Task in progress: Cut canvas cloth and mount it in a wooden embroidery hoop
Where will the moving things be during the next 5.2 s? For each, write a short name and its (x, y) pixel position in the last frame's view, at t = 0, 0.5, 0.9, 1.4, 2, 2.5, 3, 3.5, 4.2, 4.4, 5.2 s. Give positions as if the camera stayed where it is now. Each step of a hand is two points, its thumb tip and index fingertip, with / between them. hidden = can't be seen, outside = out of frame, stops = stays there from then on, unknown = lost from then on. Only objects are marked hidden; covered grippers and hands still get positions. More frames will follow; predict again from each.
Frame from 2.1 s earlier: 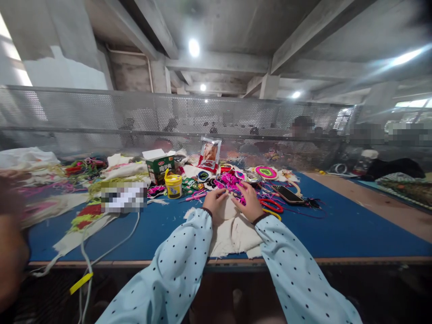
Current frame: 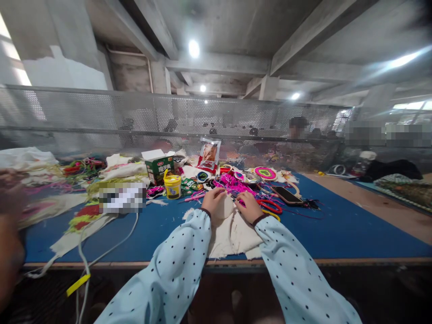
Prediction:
small wooden embroidery hoop with canvas: (223, 207) (223, 197) (225, 204) (226, 206) (224, 204) (223, 204) (225, 205) stops
left hand: (226, 193)/(227, 191) (219, 185)/(219, 183) (224, 190)/(225, 188) (225, 198)/(227, 190) (222, 190)/(223, 190) (220, 190)/(220, 190) unknown
right hand: (236, 201)/(236, 203) (238, 201)/(239, 205) (236, 199)/(235, 200) (234, 203)/(235, 202) (245, 204)/(242, 205) (239, 209)/(240, 210) (238, 196)/(236, 196) stops

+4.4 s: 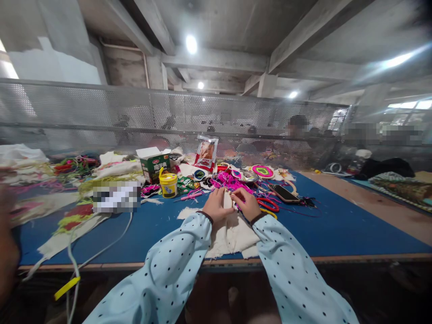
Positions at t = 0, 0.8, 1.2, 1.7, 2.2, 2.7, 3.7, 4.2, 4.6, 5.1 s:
left hand: (233, 210)/(228, 189) (230, 209)/(227, 180) (231, 210)/(227, 181) stops

